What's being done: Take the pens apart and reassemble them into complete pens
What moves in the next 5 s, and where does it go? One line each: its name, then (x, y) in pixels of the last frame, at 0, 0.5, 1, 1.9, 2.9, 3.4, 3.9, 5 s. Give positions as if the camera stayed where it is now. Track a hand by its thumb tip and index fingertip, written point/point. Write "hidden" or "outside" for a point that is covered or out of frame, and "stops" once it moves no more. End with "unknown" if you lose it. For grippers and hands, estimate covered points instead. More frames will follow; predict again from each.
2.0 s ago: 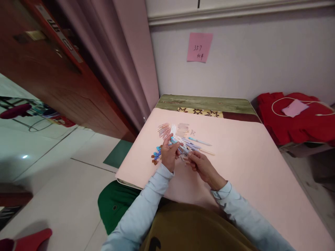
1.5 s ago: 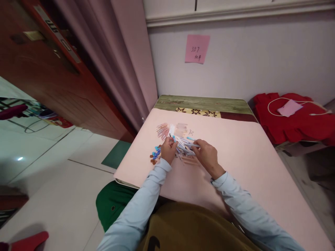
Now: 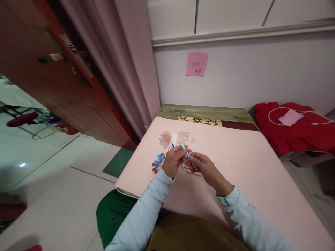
light blue pen: (187, 153) (181, 154) (178, 152) (188, 152) (189, 153) hidden hidden hidden
bunch of blue and brown pen caps: (158, 162) (158, 162) (158, 162) (158, 162) (158, 162) (159, 159) (161, 161) (165, 159)
left hand: (187, 150)/(187, 147) (182, 152)/(183, 151) (181, 150)/(180, 150) (180, 150)/(178, 149) (174, 156)/(171, 151) (171, 162)/(169, 158) (169, 170)/(155, 159) (172, 168)/(162, 158)
right hand: (190, 156)/(189, 161) (182, 162)/(183, 167) (185, 158)/(185, 164) (195, 156)/(197, 157) (196, 156)/(196, 156) (205, 161)/(203, 159) stops

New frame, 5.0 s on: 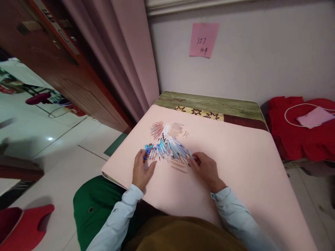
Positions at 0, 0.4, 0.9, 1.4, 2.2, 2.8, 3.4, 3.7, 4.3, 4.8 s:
bunch of blue and brown pen caps: (150, 151) (148, 152) (147, 154) (149, 147) (147, 150) (146, 148) (145, 147) (144, 148) stops
left hand: (155, 162)/(146, 150) (149, 161)/(145, 152) (140, 159)/(139, 151) (160, 156)/(156, 147) (150, 153)/(148, 146) stops
right hand: (191, 158)/(193, 157) (195, 154)/(196, 153) (196, 155)/(196, 154) (191, 156)/(190, 156) (187, 155)/(186, 150) (184, 135)/(184, 132) (189, 125)/(186, 124) (189, 135)/(188, 129) (184, 135)/(187, 130) (185, 130)/(186, 129)

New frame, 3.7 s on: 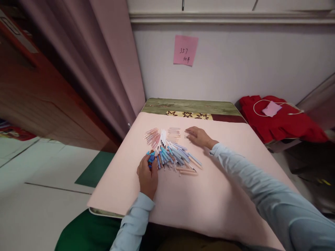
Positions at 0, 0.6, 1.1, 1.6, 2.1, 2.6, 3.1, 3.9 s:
bunch of blue and brown pen caps: (151, 158) (151, 160) (151, 159) (151, 160) (152, 168) stops
left hand: (155, 161)/(152, 154) (155, 161)/(152, 155) (155, 162)/(152, 156) (151, 163)/(148, 157) (129, 146)/(124, 143) unknown
right hand: (189, 137)/(186, 132) (183, 138)/(185, 133) (183, 133)/(183, 132) (197, 144)/(198, 145) outside unknown

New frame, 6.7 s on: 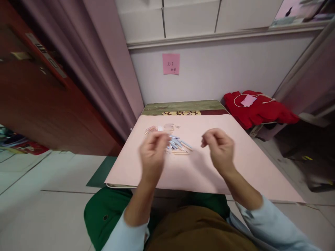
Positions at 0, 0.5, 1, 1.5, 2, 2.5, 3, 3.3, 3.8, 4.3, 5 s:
bunch of blue pen barrels: (176, 144) (176, 144) (176, 144) (176, 144) (176, 144) (176, 144) (176, 144) (176, 144) (176, 144) (165, 129) (166, 132)
left hand: (168, 136)/(167, 133) (186, 145)/(185, 147) (186, 146)/(183, 137) (181, 145)/(180, 151) (185, 148)/(184, 154) (177, 106)/(187, 126) (178, 99)/(188, 119) (179, 99)/(188, 119) (165, 142)/(165, 144) (184, 152)/(184, 147) (177, 154)/(174, 144)
right hand: (204, 135)/(201, 136) (189, 140)/(188, 144) (192, 143)/(189, 136) (195, 139)/(195, 149) (189, 144)/(192, 154) (199, 101)/(195, 122) (201, 91)/(197, 114) (199, 93)/(195, 114) (187, 138)/(188, 141) (183, 143)/(183, 144) (183, 142)/(183, 143)

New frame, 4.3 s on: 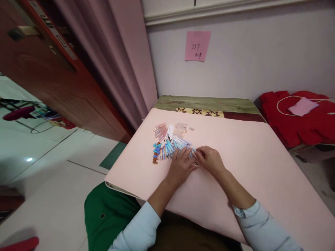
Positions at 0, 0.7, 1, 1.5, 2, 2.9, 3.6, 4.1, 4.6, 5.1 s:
left hand: (196, 166)/(197, 158) (186, 167)/(184, 154) (179, 173)/(173, 161) (178, 164)/(170, 156) (173, 139)/(174, 138) (196, 167)/(197, 163) (188, 167)/(189, 167) (191, 170)/(191, 170) (190, 170)/(194, 169) (189, 168)/(194, 165)
right hand: (196, 153)/(196, 153) (195, 152)/(195, 152) (191, 163)/(194, 152) (191, 161)/(193, 153) (195, 154)/(195, 151) (198, 154)/(200, 156) (196, 153)/(196, 154) (193, 161)/(194, 151) (194, 158)/(195, 151) (195, 158)/(194, 151)

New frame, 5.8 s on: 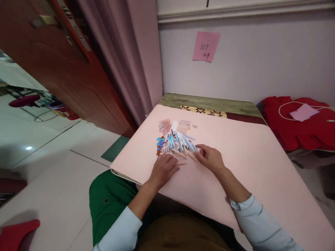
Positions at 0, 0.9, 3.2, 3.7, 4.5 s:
left hand: (179, 166)/(178, 162) (176, 156)/(180, 153) (162, 147)/(152, 137) (160, 149)/(150, 138) (155, 147)/(150, 140)
right hand: (196, 153)/(197, 148) (196, 153)/(200, 155) unknown

